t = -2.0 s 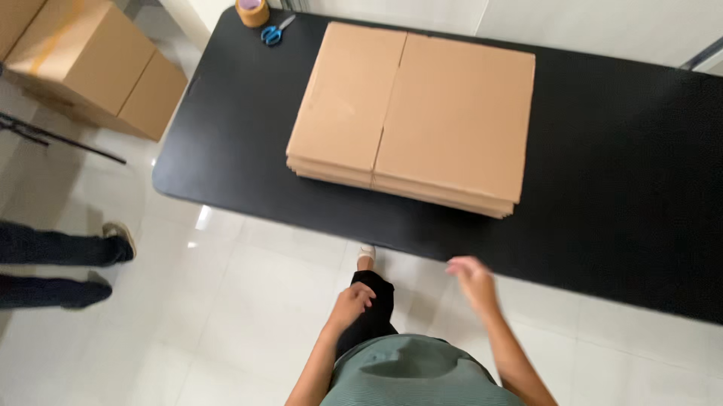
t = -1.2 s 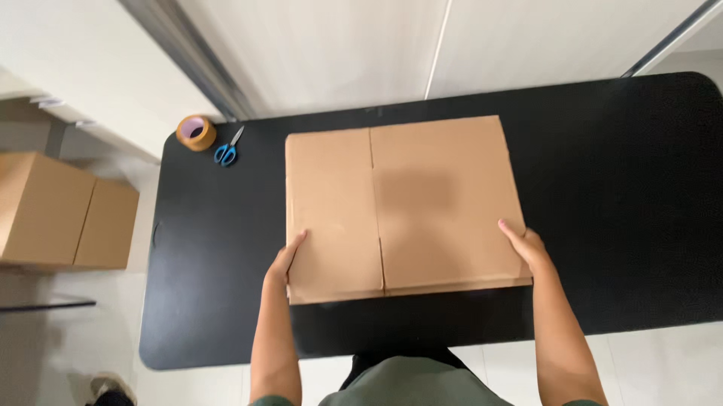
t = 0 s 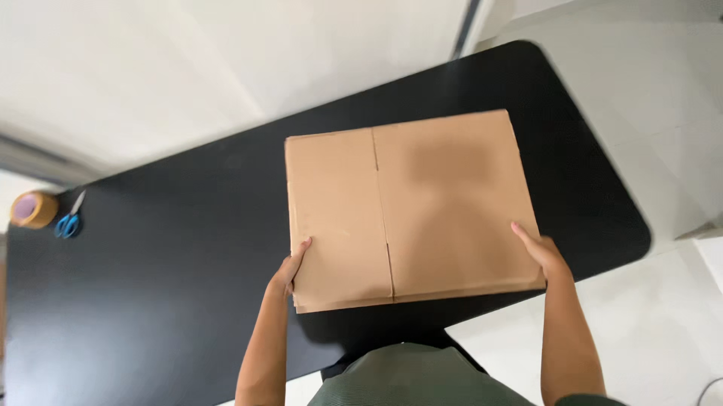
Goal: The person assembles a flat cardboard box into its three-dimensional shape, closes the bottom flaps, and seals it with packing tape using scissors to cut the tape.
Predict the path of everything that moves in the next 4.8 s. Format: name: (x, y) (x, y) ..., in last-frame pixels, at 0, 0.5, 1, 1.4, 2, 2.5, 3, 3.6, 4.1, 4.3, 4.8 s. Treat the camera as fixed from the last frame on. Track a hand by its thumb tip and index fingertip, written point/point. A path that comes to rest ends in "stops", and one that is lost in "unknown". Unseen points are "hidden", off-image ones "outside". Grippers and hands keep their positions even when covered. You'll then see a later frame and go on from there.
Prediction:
stack of flat cardboard boxes: (411, 210) (359, 231) (365, 215) (375, 205) (435, 186) (523, 177) stops
brown cardboard box: (411, 208) (358, 230) (366, 211) (378, 202) (441, 183) (443, 200) (383, 210) (236, 238) (221, 238) (221, 255) (224, 249)
left hand: (312, 235)/(305, 255) (249, 244)/(234, 261) (251, 186)/(240, 190) (296, 180)/(276, 162) (398, 263)/(380, 239) (353, 255)/(351, 250) (365, 306)/(360, 290) (198, 332)/(226, 259) (198, 306)/(217, 266) (186, 310)/(200, 275) (191, 310)/(186, 295)
right hand: (504, 220)/(524, 242) (454, 261)/(461, 274) (438, 280)/(439, 293) (413, 297)/(415, 291) (522, 224)/(547, 218) (508, 265)/(531, 267) (405, 272)/(415, 260) (263, 308)/(276, 293) (226, 308)/(248, 279) (251, 303)/(266, 271) (327, 271)/(323, 250)

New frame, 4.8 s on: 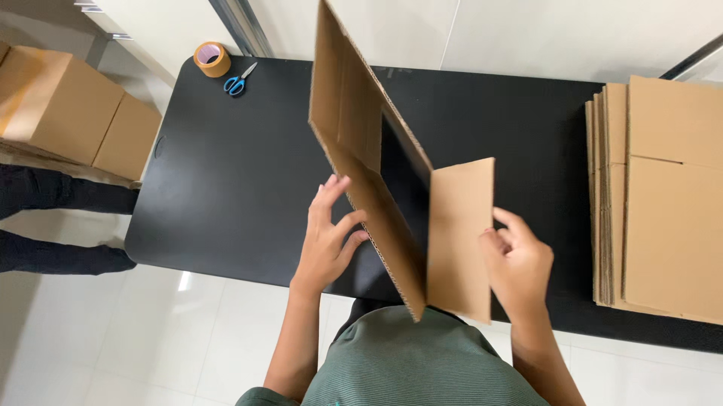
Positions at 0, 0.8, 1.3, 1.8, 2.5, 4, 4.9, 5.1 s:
brown cardboard box: (390, 186) (407, 198) (418, 201) (407, 197) (411, 204) (418, 194) (464, 224) (464, 224)
left hand: (370, 232)/(366, 217) (409, 278)/(412, 265) (291, 264)/(310, 203) (293, 265)/(349, 234) (341, 219)/(349, 190) (405, 213)/(394, 174) (205, 159)/(207, 136) (190, 139)/(187, 119)
right hand: (490, 236)/(491, 214) (542, 199)/(543, 184) (532, 200)/(536, 189) (485, 200)/(493, 185) (546, 176)/(547, 164) (418, 215)/(432, 183) (226, 160)/(239, 137) (207, 136)/(208, 128)

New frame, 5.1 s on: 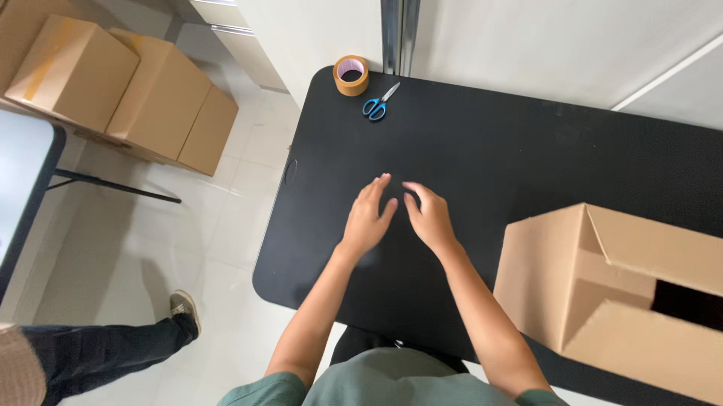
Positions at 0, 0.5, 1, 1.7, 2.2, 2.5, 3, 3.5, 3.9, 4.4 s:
roll of brown packing tape: (351, 76) (351, 76) (353, 77) (357, 125) (373, 245) (402, 294) (489, 338) outside outside outside
blue-handled scissors: (381, 103) (381, 103) (382, 106) (379, 132) (401, 259) (429, 321) outside outside outside (660, 364)
left hand: (395, 202)/(390, 176) (358, 135)/(353, 118) (357, 101)/(352, 67) (358, 143)/(359, 131) (371, 264)/(377, 263) (403, 322)/(407, 316) outside outside outside outside
right hand: (404, 194)/(402, 183) (386, 127)/(390, 126) (383, 115)/(397, 112) (380, 140)/(390, 138) (397, 271)/(403, 264) (429, 334)/(433, 326) outside outside outside/(721, 357) (666, 353)/(671, 345)

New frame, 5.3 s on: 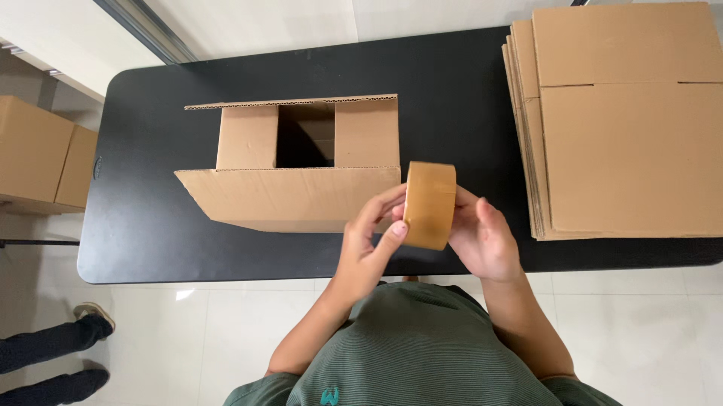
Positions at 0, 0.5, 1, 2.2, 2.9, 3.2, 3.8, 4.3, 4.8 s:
roll of brown packing tape: (429, 205) (415, 218) (425, 232) (432, 262) (471, 225) (458, 225) stops
small scrap of brown tape: hidden hidden hidden hidden (405, 230) (395, 219) (378, 197) (367, 182) (376, 208)
left hand: (406, 220)/(409, 181) (433, 249)/(423, 199) (433, 245)/(430, 224) (421, 243)/(419, 243) (385, 222)/(386, 224) (396, 225)/(380, 216) (341, 166)/(365, 196) (383, 187)/(382, 164) (391, 196)/(388, 194)
right hand: (478, 200)/(414, 188) (412, 271)/(400, 227) (427, 282)/(415, 250) (451, 245)/(418, 240) (507, 191)/(478, 197) (495, 198)/(459, 201) (494, 202)/(462, 214) (495, 219)/(457, 216) (497, 217)/(464, 207)

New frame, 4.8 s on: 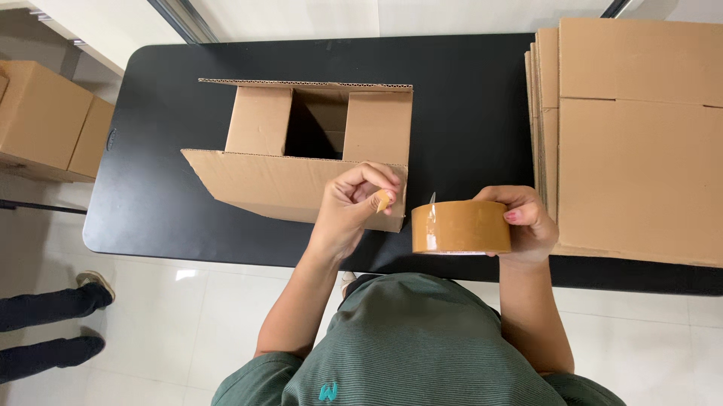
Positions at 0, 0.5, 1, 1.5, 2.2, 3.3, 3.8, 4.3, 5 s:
roll of brown packing tape: (461, 228) (471, 229) (468, 235) (461, 241) (493, 258) (534, 233) (508, 239) (492, 245) (485, 252)
small scrap of brown tape: (383, 202) (364, 188) (383, 205) hidden hidden hidden hidden hidden hidden
left hand: (400, 191)/(397, 188) (396, 192)/(371, 199) (377, 182)/(396, 223) (396, 190)/(417, 168) (455, 182)/(477, 192) (535, 204)/(566, 205) (499, 227)/(516, 228) (485, 240)/(492, 233) (475, 242)/(483, 241)
right hand: (506, 223)/(472, 209) (517, 227)/(485, 208) (517, 231)/(483, 216) (504, 244)/(472, 225) (526, 261)/(503, 241) (553, 237)/(536, 212) (526, 240)/(499, 226) (507, 239)/(484, 228) (503, 238)/(480, 237)

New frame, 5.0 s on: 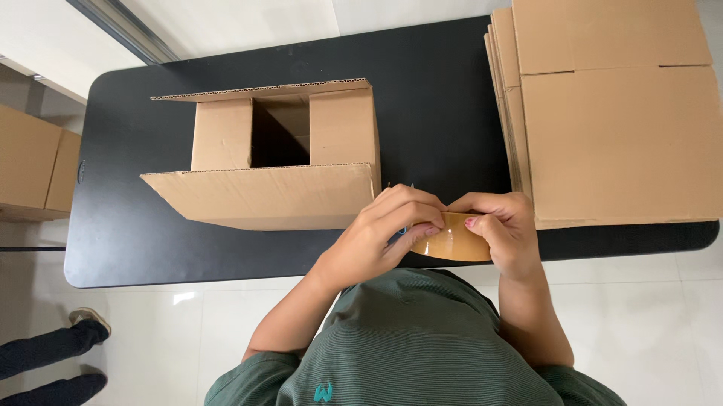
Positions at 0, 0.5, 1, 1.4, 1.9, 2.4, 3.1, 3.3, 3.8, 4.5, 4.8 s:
roll of brown packing tape: (452, 236) (449, 240) (447, 242) (443, 233) (442, 227) (441, 223) (440, 223) (441, 223) (431, 226) (415, 221) (411, 214)
left hand: (438, 227)/(446, 225) (436, 232)/(443, 227) (431, 233)/(440, 232) (422, 226)/(429, 228) (428, 214)/(428, 218) (427, 203)/(424, 209) (416, 208)/(416, 208) (408, 205)/(410, 205) (407, 206)/(408, 203) (404, 210)/(405, 209) (400, 194)/(403, 197)
right hand: (470, 220)/(449, 221) (465, 221)/(443, 225) (460, 221)/(441, 227) (454, 212)/(436, 217) (451, 205)/(431, 208) (448, 200)/(428, 199) (448, 197)/(429, 202) (446, 194)/(427, 200) (443, 192)/(425, 198) (428, 193)/(413, 194) (428, 183)/(411, 189)

